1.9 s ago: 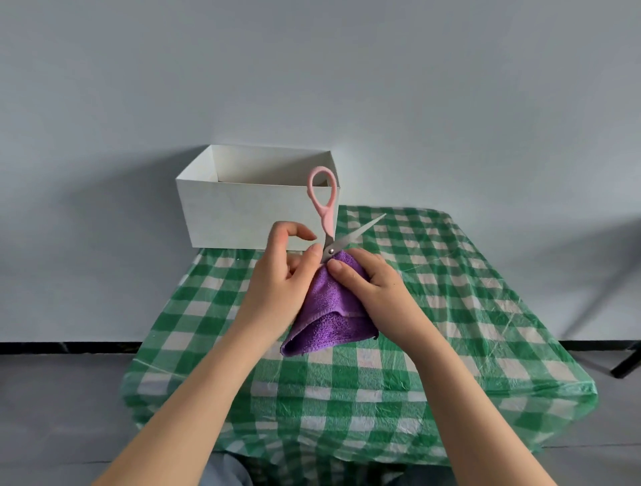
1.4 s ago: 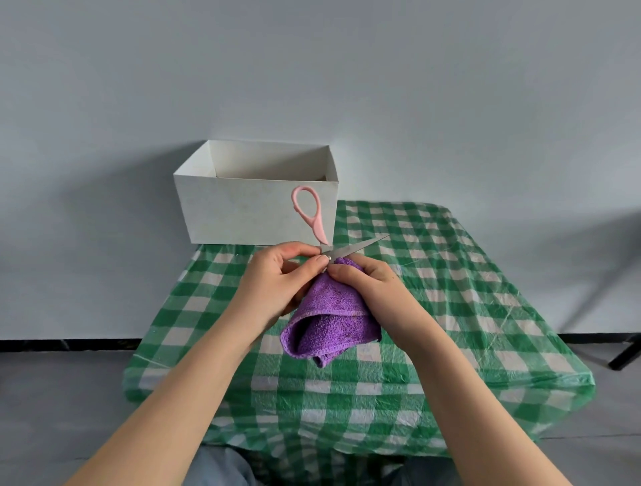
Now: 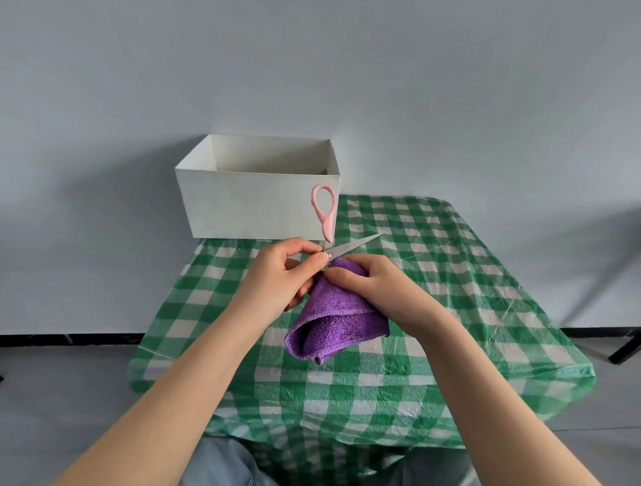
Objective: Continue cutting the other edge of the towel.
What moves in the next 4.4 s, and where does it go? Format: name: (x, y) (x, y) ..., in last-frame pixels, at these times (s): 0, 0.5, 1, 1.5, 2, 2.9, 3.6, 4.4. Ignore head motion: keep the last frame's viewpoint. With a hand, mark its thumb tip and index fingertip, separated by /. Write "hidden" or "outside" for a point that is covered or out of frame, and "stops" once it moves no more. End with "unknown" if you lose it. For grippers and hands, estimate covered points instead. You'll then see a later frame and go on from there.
pink-handled scissors: (329, 248) (308, 246) (334, 257) (334, 257) (340, 278) (323, 280) (311, 257) (325, 261)
purple towel: (337, 313) (391, 293) (363, 287) (360, 304) (372, 324) (403, 316) (381, 299) (369, 295)
left hand: (327, 252)/(328, 251) (303, 249)/(305, 251) (332, 267)/(332, 270) (335, 273)/(334, 277) (338, 295)/(324, 307) (324, 287)/(320, 305) (307, 273)/(309, 269) (300, 245)/(331, 274)
right hand: (324, 270)/(324, 280) (378, 255)/(377, 255) (340, 247)/(354, 239) (330, 287)/(345, 281) (339, 301)/(349, 302) (370, 290)/(375, 296) (363, 273)/(379, 263) (367, 257)/(360, 259)

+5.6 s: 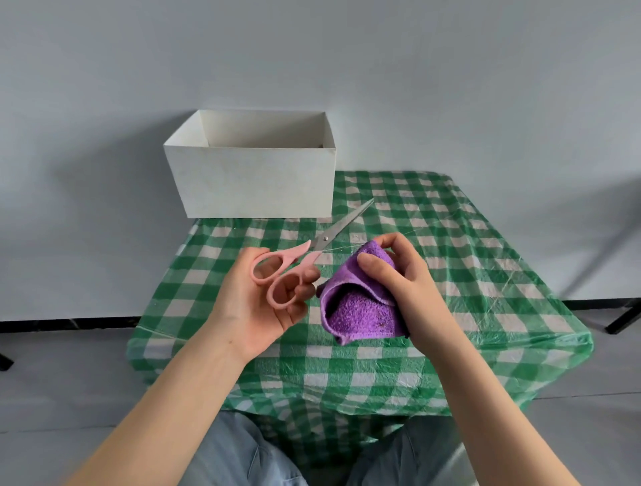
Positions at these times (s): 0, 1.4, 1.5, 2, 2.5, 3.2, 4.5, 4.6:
pink-handled scissors: (314, 246) (323, 265) (326, 263) (329, 263) (312, 258) (316, 255) (326, 268) (325, 267)
purple towel: (362, 297) (355, 265) (361, 256) (361, 263) (413, 233) (362, 264) (358, 263) (356, 264)
left hand: (291, 255)/(314, 263) (302, 272)/(329, 273) (302, 274)/(326, 268) (307, 271)/(329, 270) (291, 269)/(311, 261) (300, 271)/(293, 277) (322, 284)/(302, 273) (321, 282)/(303, 274)
right hand: (360, 258)/(370, 253) (353, 234)/(364, 231) (363, 229)/(375, 225) (354, 238)/(369, 234) (427, 203)/(448, 200) (374, 227)/(391, 215) (352, 231)/(363, 229) (350, 232)/(362, 230)

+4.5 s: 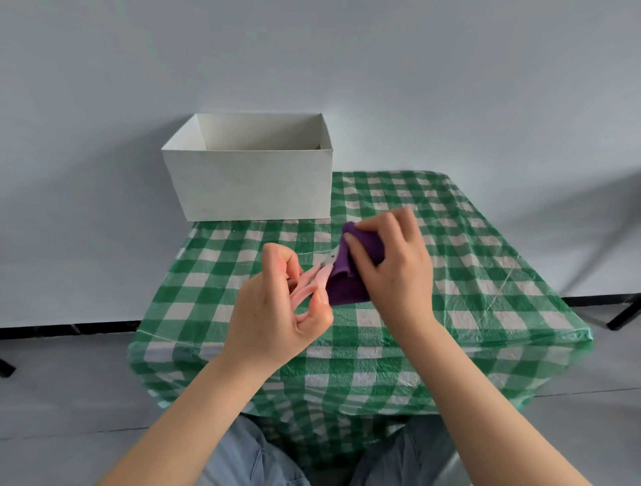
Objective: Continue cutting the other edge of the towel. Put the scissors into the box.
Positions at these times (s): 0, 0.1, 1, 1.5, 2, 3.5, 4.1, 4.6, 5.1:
pink-handled scissors: (324, 269) (323, 268) (325, 265) (314, 263) (325, 281) (306, 207) (302, 220) (299, 222) (287, 210)
purple towel: (356, 264) (354, 264) (352, 261) (403, 237) (359, 255) (384, 239) (361, 259) (337, 259) (361, 262)
left hand: (319, 285)/(300, 274) (318, 283)/(301, 275) (326, 271)/(308, 268) (292, 273)/(274, 274) (329, 314)/(303, 294) (352, 216)/(329, 202) (330, 223)/(317, 213) (332, 218)/(319, 229) (308, 197)/(303, 210)
right hand: (349, 231)/(360, 229) (347, 233)/(359, 230) (341, 233)/(354, 230) (417, 200)/(430, 201) (340, 231)/(365, 222) (386, 213)/(356, 215) (394, 209)/(349, 236) (342, 286)/(342, 243) (381, 230)/(377, 230)

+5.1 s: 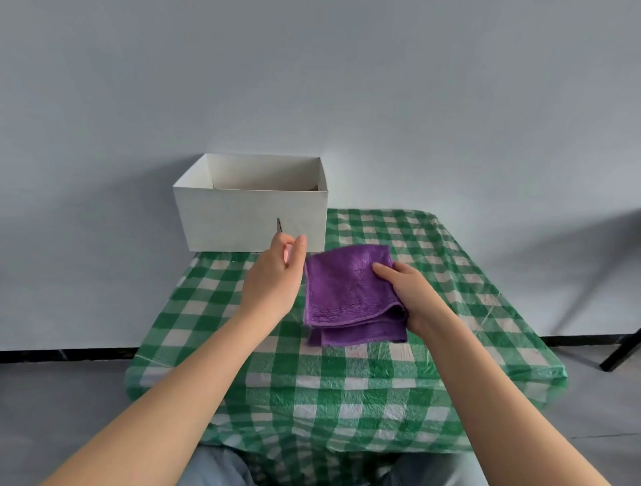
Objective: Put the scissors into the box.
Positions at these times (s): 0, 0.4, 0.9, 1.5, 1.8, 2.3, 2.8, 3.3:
pink-handled scissors: (284, 246) (303, 254) (313, 259) (299, 218) (288, 174) (271, 168) (264, 192) hidden
purple towel: (353, 295) (360, 317) (361, 323) stops
left hand: (303, 235)/(299, 246) (310, 253)/(306, 244) (285, 231)/(319, 259) (278, 198)/(269, 184) (285, 178)/(281, 161) (264, 167)/(259, 167) (256, 196)/(251, 196) (250, 200)/(247, 202)
right hand: (370, 265)/(366, 266) (384, 294)/(401, 263) (332, 271)/(325, 243) (321, 229)/(324, 220) (296, 166)/(302, 159) (290, 158)/(282, 158) (262, 195)/(269, 191) (266, 204)/(268, 209)

